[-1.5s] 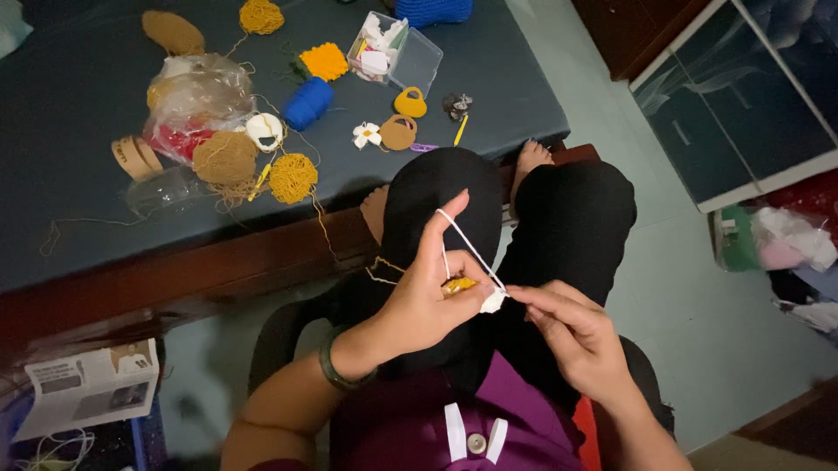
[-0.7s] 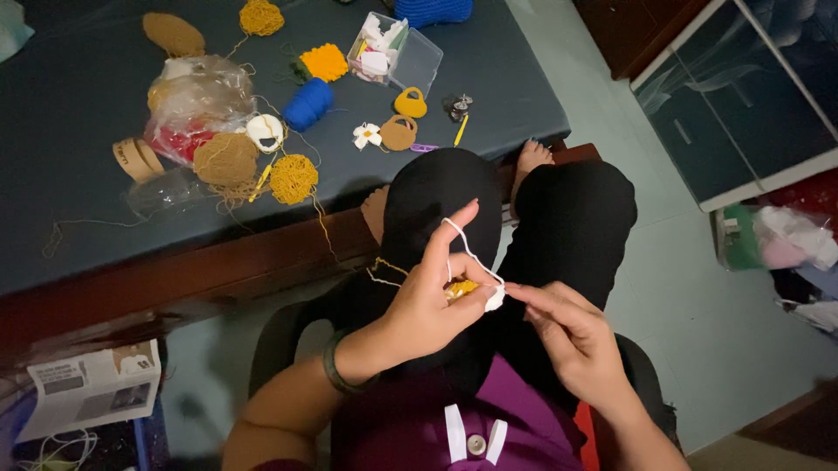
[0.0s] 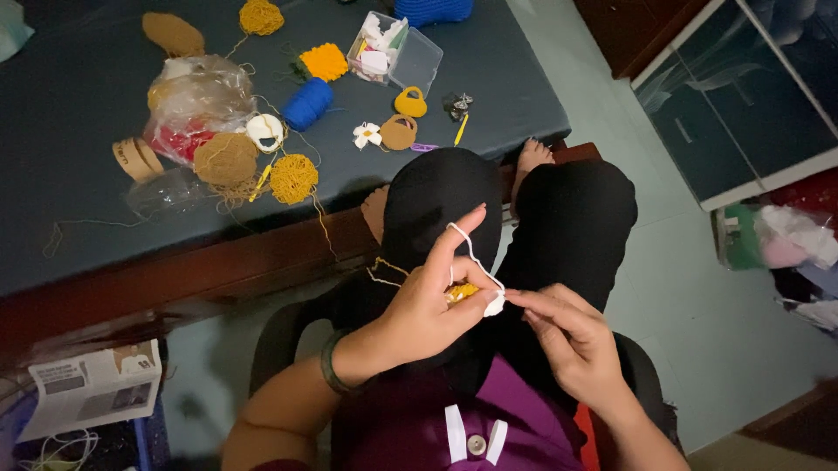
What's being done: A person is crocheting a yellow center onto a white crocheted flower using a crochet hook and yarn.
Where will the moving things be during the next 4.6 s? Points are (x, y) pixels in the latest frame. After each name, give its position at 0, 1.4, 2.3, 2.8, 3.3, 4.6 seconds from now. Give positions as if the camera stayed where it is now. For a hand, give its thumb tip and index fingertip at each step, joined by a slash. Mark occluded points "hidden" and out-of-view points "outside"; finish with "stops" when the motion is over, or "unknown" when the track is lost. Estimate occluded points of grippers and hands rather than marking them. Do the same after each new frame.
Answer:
left hand: (493, 297)/(481, 211) (492, 297)/(475, 216) (493, 299)/(481, 230) (491, 294)/(474, 226) (492, 295)/(476, 243) (496, 297)/(490, 231)

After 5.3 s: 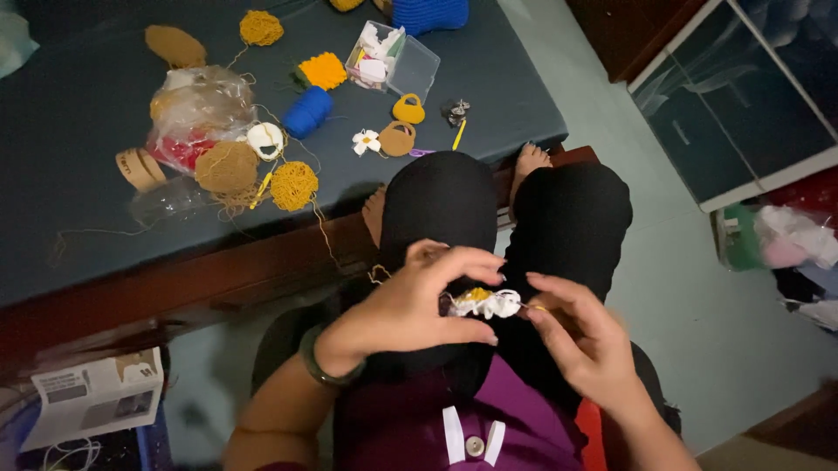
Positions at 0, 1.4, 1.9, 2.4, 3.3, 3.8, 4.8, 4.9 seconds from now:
thin metal crochet hook: (528, 306) (521, 294) (520, 295) (516, 290) (506, 286) (516, 303) (509, 318) (509, 318)
left hand: (494, 342)/(500, 265) (500, 292)/(499, 254) (494, 293)/(493, 246) (498, 293)/(494, 241) (486, 290)/(480, 230) (500, 308)/(499, 235) (487, 323)/(511, 253) (486, 317)/(511, 254)
right hand: (535, 320)/(532, 280) (521, 301)/(508, 275) (523, 307)/(520, 289) (522, 305)/(519, 280) (535, 311)/(512, 287) (535, 317)/(504, 291) (530, 327)/(506, 318) (530, 328)/(506, 319)

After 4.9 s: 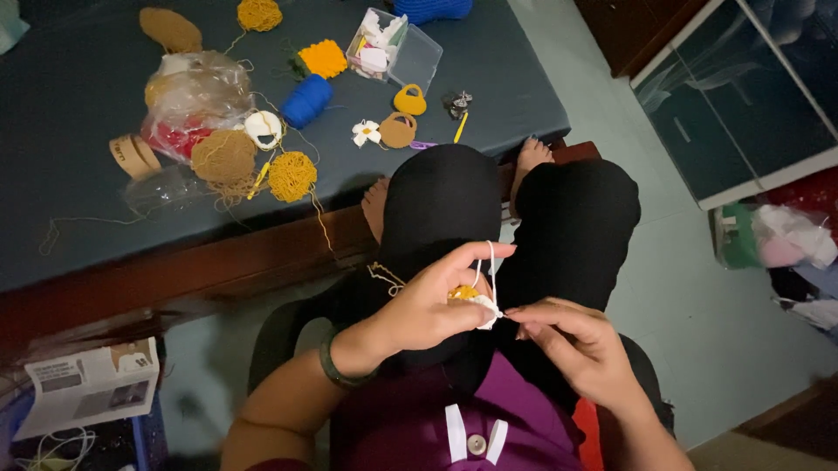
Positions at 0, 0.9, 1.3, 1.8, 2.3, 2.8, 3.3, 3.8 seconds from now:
white crocheted flower with yellow center: (475, 301) (474, 314) (477, 310) (484, 311) (481, 310) (483, 308) (490, 309) (491, 293)
thin metal crochet hook: (511, 315) (507, 330) (515, 324) (514, 311) (509, 308) (511, 300) (516, 301) (518, 288)
left hand: (488, 315)/(514, 251) (480, 332)/(517, 265) (496, 327)/(514, 259) (490, 314)/(507, 249) (491, 310)/(498, 245) (493, 308)/(493, 244) (502, 310)/(491, 242) (497, 294)/(491, 237)
right hand: (532, 326)/(508, 317) (530, 335)/(506, 326) (524, 327)/(503, 317) (531, 321)/(508, 306) (554, 324)/(514, 307) (544, 320)/(514, 301) (543, 318)/(520, 304) (522, 307)/(520, 298)

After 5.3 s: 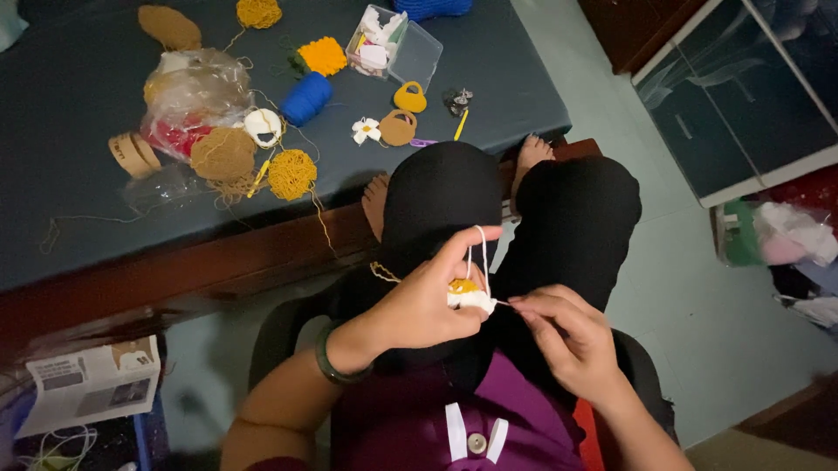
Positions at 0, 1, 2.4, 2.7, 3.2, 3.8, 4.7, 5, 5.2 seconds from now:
white crocheted flower with yellow center: (470, 294) (485, 304) (488, 300) (494, 300) (494, 298) (494, 294) (475, 299) stops
thin metal crochet hook: (507, 304) (515, 302) (511, 291) (517, 287) (522, 286) (529, 290) (513, 304) (511, 308) (513, 317)
left hand: (483, 317)/(501, 236) (492, 300)/(508, 248) (488, 297)/(504, 250) (496, 298)/(508, 258) (498, 294)/(500, 234) (496, 291)/(492, 224) (495, 318)/(506, 234) (480, 326)/(511, 245) (481, 327)/(513, 249)
right hand: (528, 315)/(513, 306) (534, 317)/(510, 299) (540, 315)/(517, 295) (533, 312)/(516, 292) (534, 306)/(520, 291) (537, 302)/(537, 292) (531, 314)/(519, 308) (536, 321)/(524, 312) (536, 324)/(520, 321)

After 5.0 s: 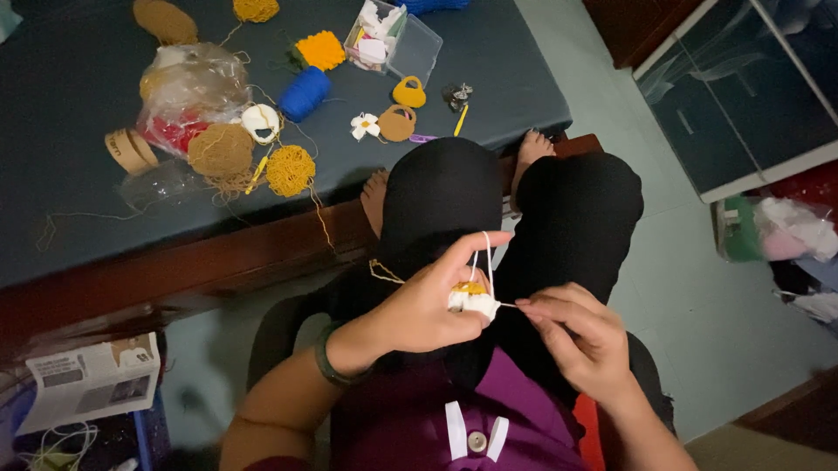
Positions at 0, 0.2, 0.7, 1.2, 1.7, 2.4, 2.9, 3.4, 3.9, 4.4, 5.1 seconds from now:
white crocheted flower with yellow center: (473, 298) (474, 300) (478, 300) (489, 306) (483, 305) (489, 291) (487, 286) (477, 286) (477, 293) (473, 297) (494, 298)
thin metal crochet hook: (511, 305) (512, 314) (514, 308) (515, 300) (513, 301) (511, 287) (515, 285) (515, 299) (515, 301) (509, 312) (517, 293)
left hand: (479, 323)/(510, 241) (481, 324)/(512, 246) (479, 319)/(511, 243) (492, 311)/(512, 245) (492, 311)/(507, 244) (486, 292)/(508, 244) (499, 292)/(492, 227) (492, 304)/(501, 232) (484, 315)/(510, 239) (473, 321)/(515, 252) (494, 298)/(516, 255)
right hand: (535, 318)/(524, 309) (536, 321)/(519, 318) (527, 315)/(508, 294) (537, 314)/(512, 299) (558, 312)/(513, 304) (531, 309)/(507, 293) (527, 300)/(513, 286) (531, 309)/(515, 290) (531, 313)/(525, 298) (535, 322)/(521, 317) (536, 308)/(514, 293)

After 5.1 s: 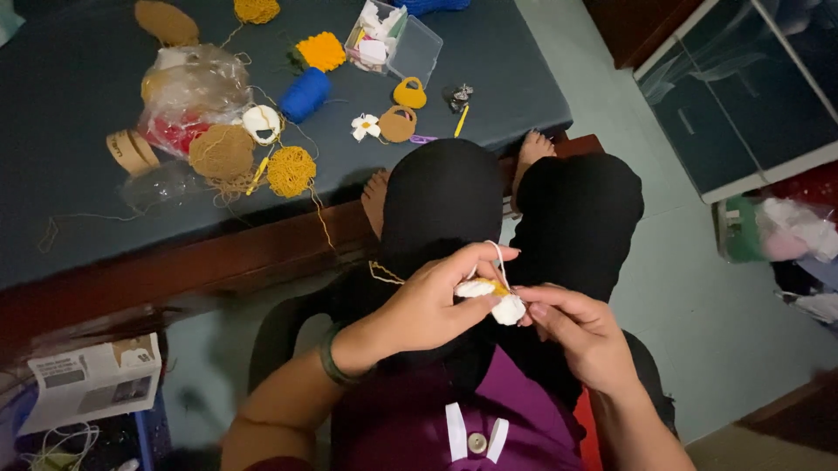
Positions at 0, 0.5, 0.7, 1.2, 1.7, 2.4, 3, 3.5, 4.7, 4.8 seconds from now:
white crocheted flower with yellow center: (494, 297) (496, 314) (495, 316) (486, 308) (494, 275) (487, 282) (482, 288) (486, 282) (474, 302) (473, 302)
thin metal crochet hook: (517, 293) (517, 295) (517, 299) (508, 299) (510, 276) (505, 272) (509, 285) (512, 279) (502, 309) (502, 307)
left hand: (493, 297)/(515, 255) (499, 313)/(516, 259) (490, 311)/(511, 256) (484, 299)/(504, 246) (487, 278)/(489, 270) (484, 282)/(479, 215) (493, 292)/(500, 226) (500, 288)/(489, 213) (470, 315)/(508, 242) (471, 316)/(506, 240)
right hand: (536, 307)/(514, 293) (536, 310)/(514, 295) (538, 314)/(514, 302) (551, 316)/(510, 302) (519, 290)/(509, 268) (543, 294)/(509, 274) (522, 306)/(507, 275) (518, 298)/(508, 273) (527, 316)/(508, 312) (525, 316)/(507, 310)

